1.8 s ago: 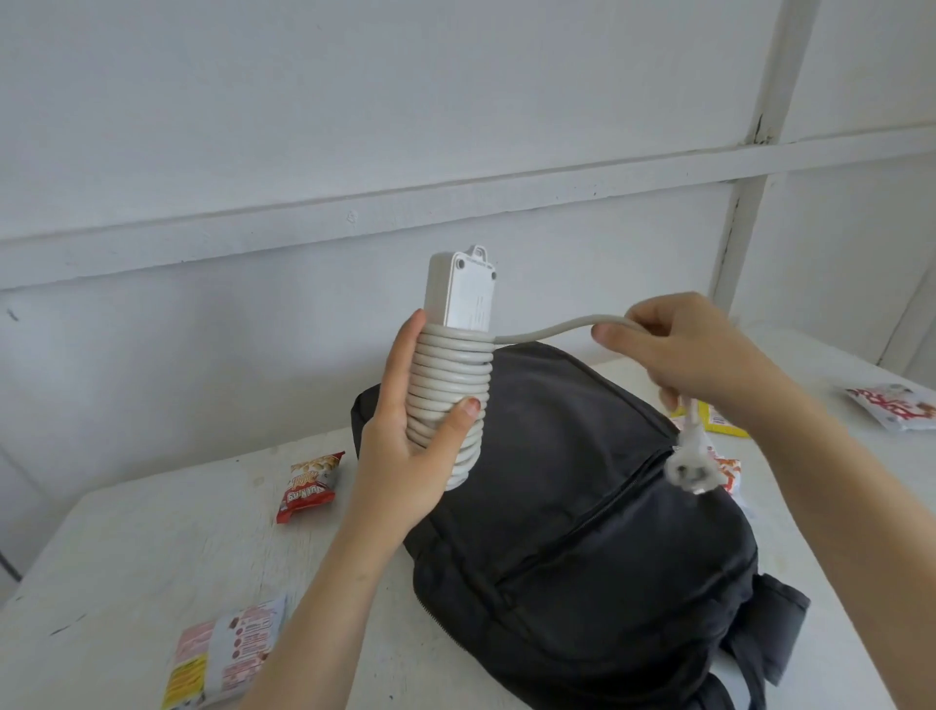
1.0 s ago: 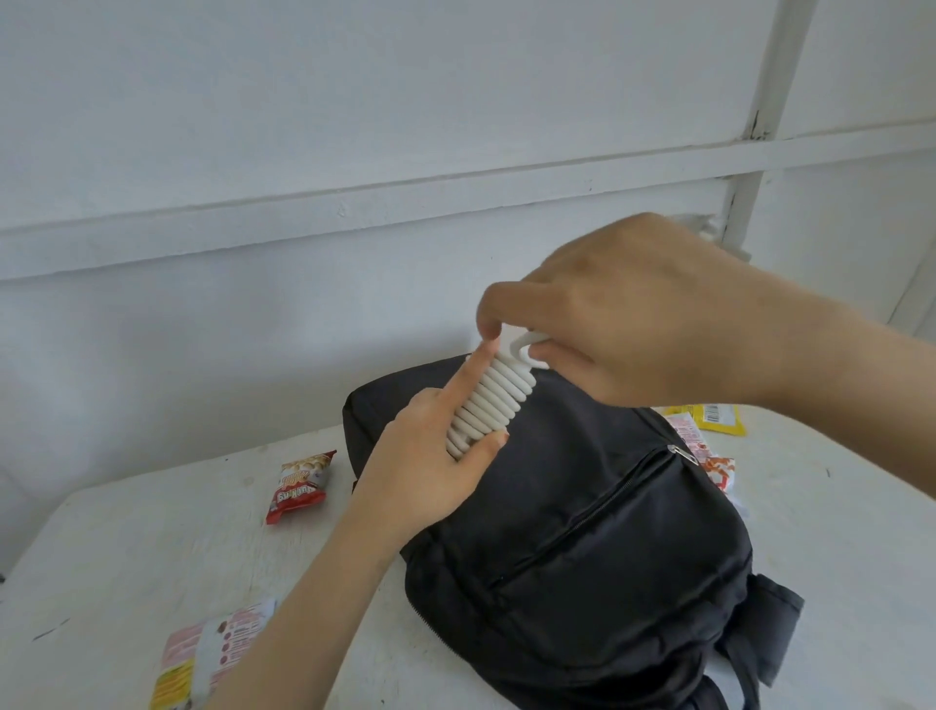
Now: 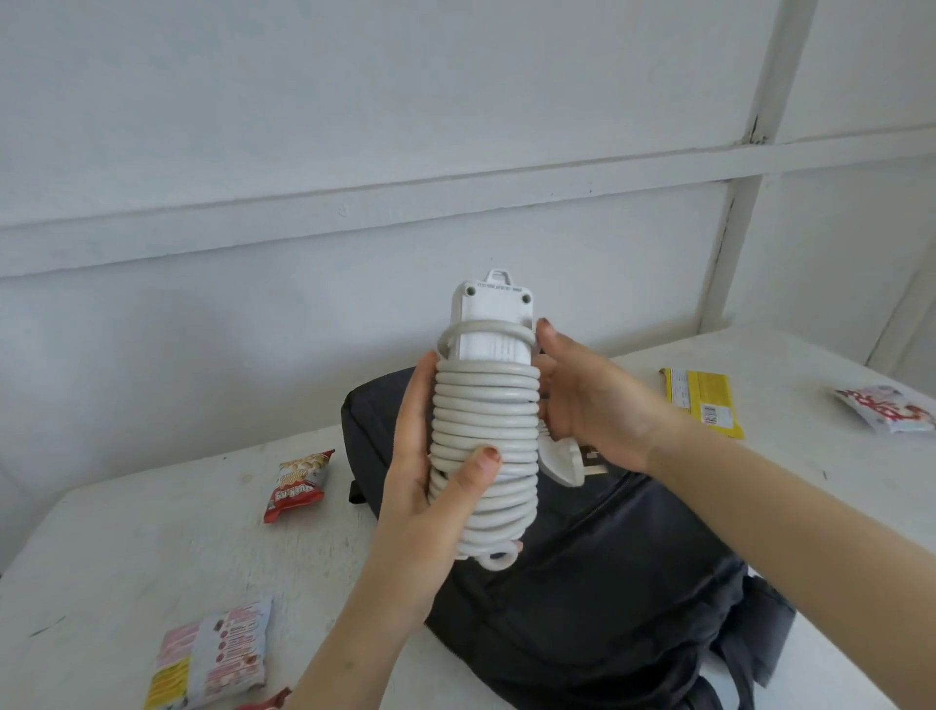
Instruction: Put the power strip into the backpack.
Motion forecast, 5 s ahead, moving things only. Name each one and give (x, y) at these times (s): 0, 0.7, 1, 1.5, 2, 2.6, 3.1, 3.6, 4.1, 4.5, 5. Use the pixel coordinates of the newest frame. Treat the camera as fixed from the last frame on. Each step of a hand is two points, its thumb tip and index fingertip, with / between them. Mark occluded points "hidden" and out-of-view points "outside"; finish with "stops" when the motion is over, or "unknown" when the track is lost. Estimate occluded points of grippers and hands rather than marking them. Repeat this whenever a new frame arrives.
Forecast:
white power strip with coiled cord: (488, 417) (484, 445) (483, 449) (489, 408) (508, 392) (559, 364) (695, 372) (787, 402) (751, 421) (693, 446) (538, 535)
black backpack: (563, 534) (563, 534) (563, 534) (563, 534) (563, 534) (563, 534) (563, 534) (585, 537) (559, 530) (555, 522) (554, 516)
left hand: (511, 453)/(446, 349) (496, 472)/(455, 369) (494, 476)/(454, 377) (513, 447)/(468, 351) (525, 449)/(508, 347) (592, 440)/(503, 323) (652, 690)/(628, 487) (556, 521)/(617, 499) (557, 630)/(580, 478) (501, 437)/(517, 371) (503, 397)/(504, 335)
right hand: (527, 330)/(481, 387) (513, 400)/(488, 412) (549, 455)/(515, 415) (532, 382)/(531, 401) (543, 379)/(539, 381) (559, 364)/(592, 349) (735, 345)/(731, 352) (857, 387)/(799, 382) (819, 409)/(773, 395) (733, 457)/(728, 407) (541, 569)/(531, 507)

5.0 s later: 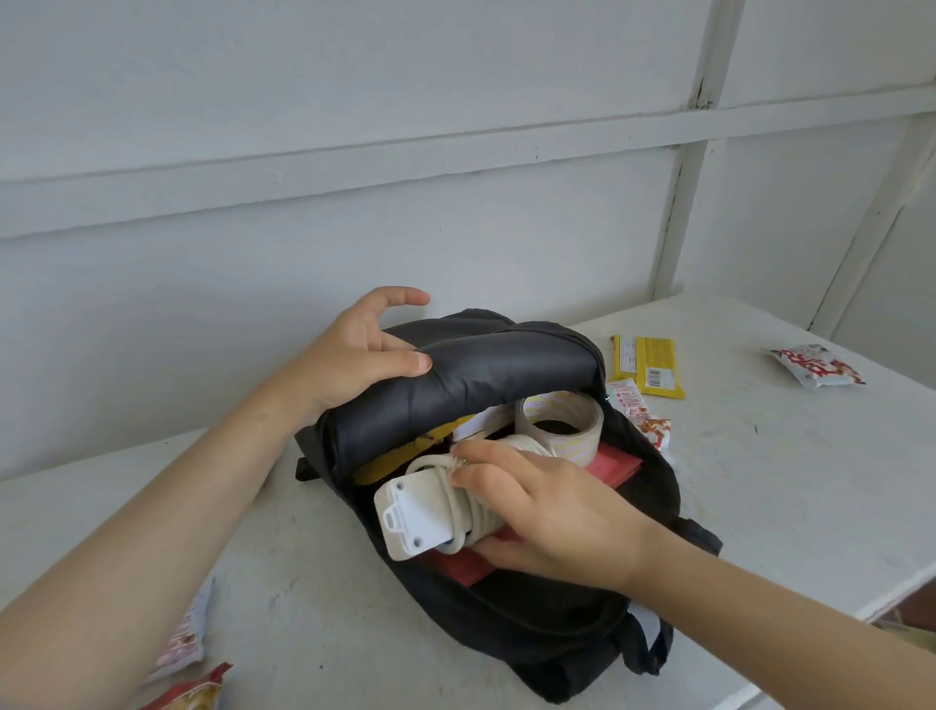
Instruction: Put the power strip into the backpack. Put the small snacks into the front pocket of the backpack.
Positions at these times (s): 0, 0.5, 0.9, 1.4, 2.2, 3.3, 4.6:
white and red Popo snack packet: (652, 432) (652, 432) (652, 432) (652, 432) hidden (681, 442) (722, 354)
white snack packet with yellow patch: (626, 400) (626, 400) (626, 400) (626, 400) hidden (661, 398) (671, 422)
left hand: (431, 361)/(434, 300) (427, 367)/(432, 305) (440, 381)/(435, 315) (443, 393)/(436, 329) (542, 513)/(568, 493) (657, 381)/(652, 366) (748, 425)/(656, 377)
right hand: (472, 528)/(459, 468) (483, 514)/(443, 474) (459, 513)/(433, 448) (480, 538)/(455, 485) (613, 388)/(603, 378) (656, 447)/(665, 431) (710, 347)/(700, 337)

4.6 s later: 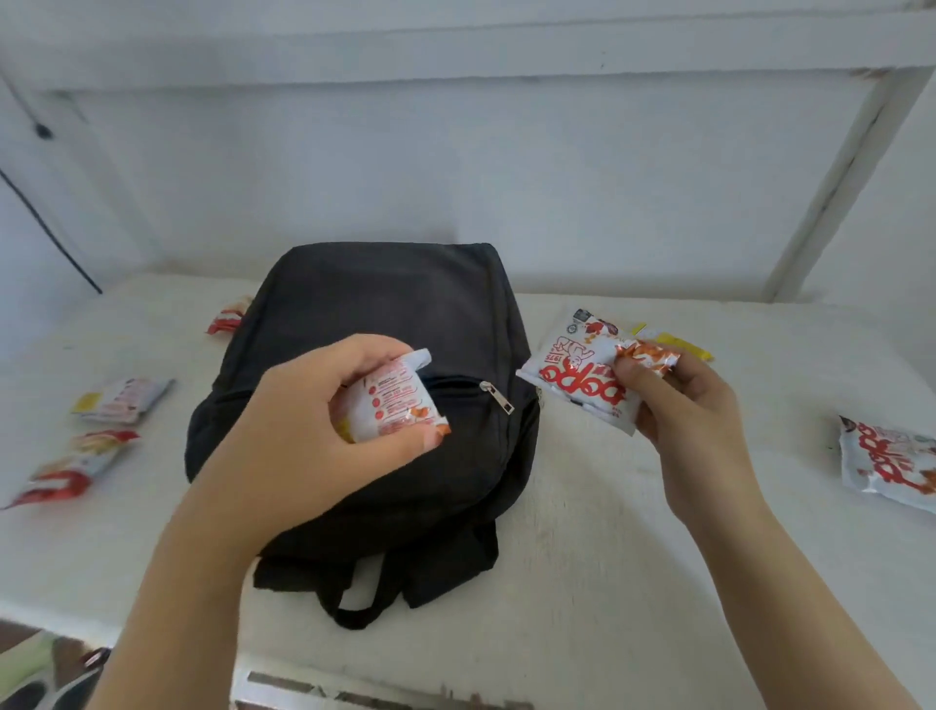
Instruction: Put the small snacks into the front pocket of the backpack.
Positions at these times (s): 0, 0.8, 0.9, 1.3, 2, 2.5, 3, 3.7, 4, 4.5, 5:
white and red Popo snack packet: (597, 369) (438, 336) (428, 331) (392, 317) (326, 311) (245, 285) (245, 285) (245, 285) hidden hidden hidden
white snack packet with yellow patch: (389, 401) (297, 439) (297, 439) (297, 439) (297, 439) (291, 436) (333, 367) (307, 335) stops
yellow wafer packet: (673, 345) (673, 345) (673, 345) (673, 345) (673, 345) (673, 345) (673, 345) (673, 345) (673, 345) (642, 369) (648, 405)
left hand: (454, 442)/(430, 353) (325, 362)/(340, 333) (339, 365)/(357, 336) (359, 361)/(370, 348) (335, 266)/(338, 244) (338, 275)/(336, 249) (331, 272)/(338, 233) (335, 285)/(346, 249) (431, 316)/(451, 303) (495, 375)/(511, 355) (393, 396)/(412, 358)
right hand: (618, 359)/(617, 344) (478, 333)/(486, 316) (473, 333)/(478, 317) (446, 323)/(467, 312) (391, 390)/(376, 353) (272, 485)/(281, 380) (338, 399)/(350, 354) (338, 381)/(318, 377) (591, 369)/(576, 360) (618, 408)/(627, 375) (626, 441)/(679, 411)

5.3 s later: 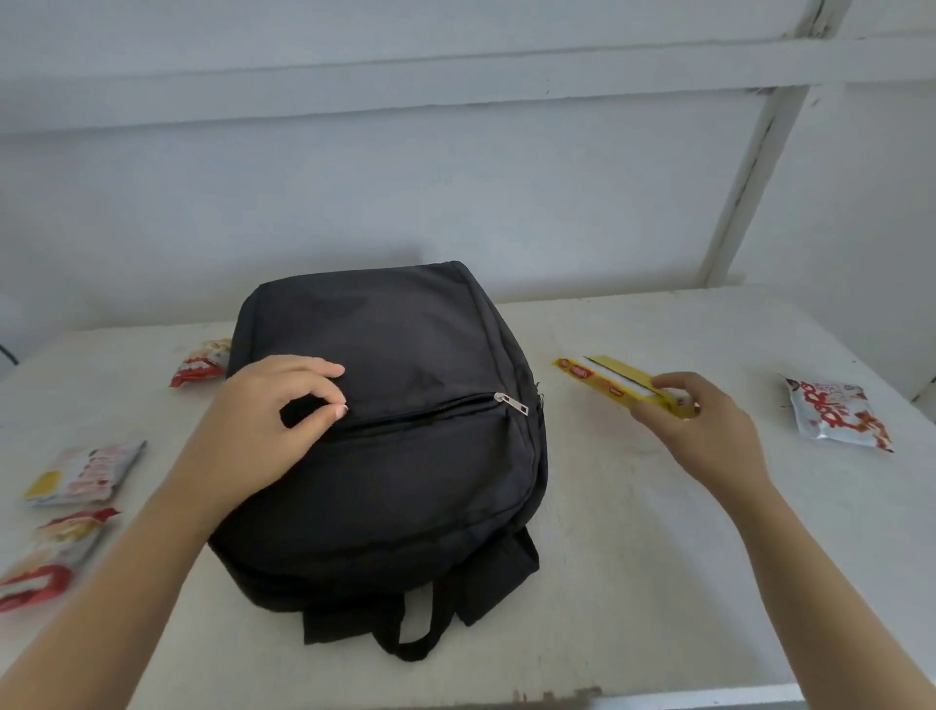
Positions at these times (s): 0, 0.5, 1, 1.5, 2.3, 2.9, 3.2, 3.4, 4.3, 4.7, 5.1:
black backpack: (383, 425) (378, 425) (373, 431) (376, 429) (361, 420) (361, 420) (361, 420) (361, 420) (383, 421) stops
yellow wafer packet: (622, 385) (438, 440) (421, 406) (407, 413) (411, 393) stops
white and red Popo snack packet: (838, 413) (838, 413) (838, 413) (838, 413) (838, 413) (829, 409) (793, 398) (772, 392) (438, 439) (370, 454) (343, 428)
left hand: (341, 409)/(351, 403) (335, 367)/(346, 359) (321, 332)/(335, 321) (328, 341)/(339, 330) (585, 396)/(606, 387) (713, 508)/(699, 463) (709, 509)/(702, 463) (708, 509)/(702, 461) (337, 404)/(322, 380) (300, 355)/(304, 341) (294, 345)/(303, 336)
right hand: (629, 397)/(644, 380) (502, 504)/(486, 430) (378, 461)/(439, 401) (400, 461)/(420, 329) (594, 395)/(607, 349) (786, 425)/(858, 411) (785, 415)/(817, 398) (779, 419)/(788, 385) (461, 483)/(450, 419) (381, 492)/(351, 421) (342, 492)/(337, 403)

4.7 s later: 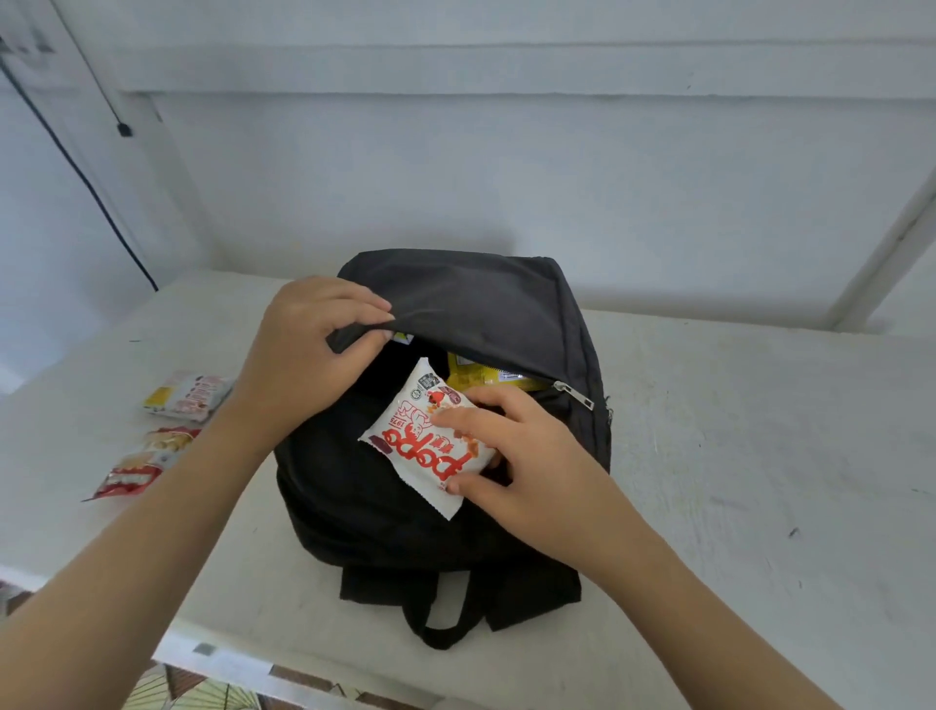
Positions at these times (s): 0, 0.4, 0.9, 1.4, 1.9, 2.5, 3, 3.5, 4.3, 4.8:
black backpack: (446, 403) (445, 403) (442, 401) (431, 407) (418, 402) stops
white and red Popo snack packet: (431, 436) (404, 401) (399, 384) (381, 379) stops
white snack packet with yellow patch: (187, 395) (187, 395) (187, 395) (187, 395) (187, 395) (179, 402) (236, 289) (488, 391) (480, 423) (446, 378)
red cracker snack packet: (146, 461) (146, 461) (146, 461) (146, 461) (154, 453) (48, 467) (186, 354) (399, 461) (404, 454) (404, 454)
left hand: (385, 327)/(390, 314) (381, 317)/(391, 309) (381, 338)/(395, 330) (349, 354)/(370, 336) (159, 473)/(150, 447) (57, 484)/(24, 452) (181, 387)/(164, 339) (403, 512)/(419, 445) (404, 345)/(447, 339) (403, 298)/(438, 295)
right hand: (437, 477)/(421, 400) (400, 467)/(410, 380) (395, 437)/(397, 357) (367, 378)/(374, 277) (126, 439)/(133, 381) (171, 417)/(195, 388) (205, 294)/(240, 288) (483, 423)/(514, 378) (473, 451)/(500, 403) (439, 423)/(462, 356)

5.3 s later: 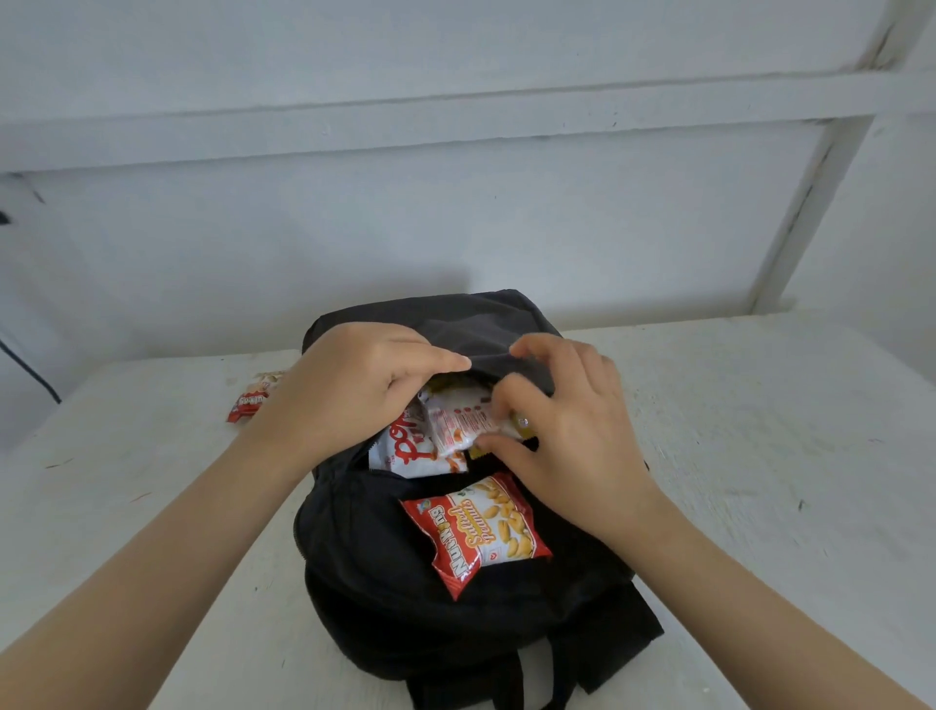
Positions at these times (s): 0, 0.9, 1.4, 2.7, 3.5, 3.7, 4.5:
white snack packet with yellow patch: (468, 417) (452, 392) (452, 392) (452, 392) hidden hidden hidden
red cracker snack packet: (475, 530) (480, 519) (483, 401) hidden hidden hidden hidden
left hand: (434, 364)/(466, 361) (441, 344)/(463, 334) (443, 332)/(466, 322) (434, 341)/(456, 325) (260, 466)/(264, 446) (218, 515)/(198, 501) (196, 525)/(189, 506)
right hand: (484, 434)/(505, 407) (498, 553)/(487, 472) (477, 423)/(515, 382) (416, 446)/(416, 410) (279, 375)/(272, 372) (212, 352)/(218, 353) (244, 408)/(243, 382)

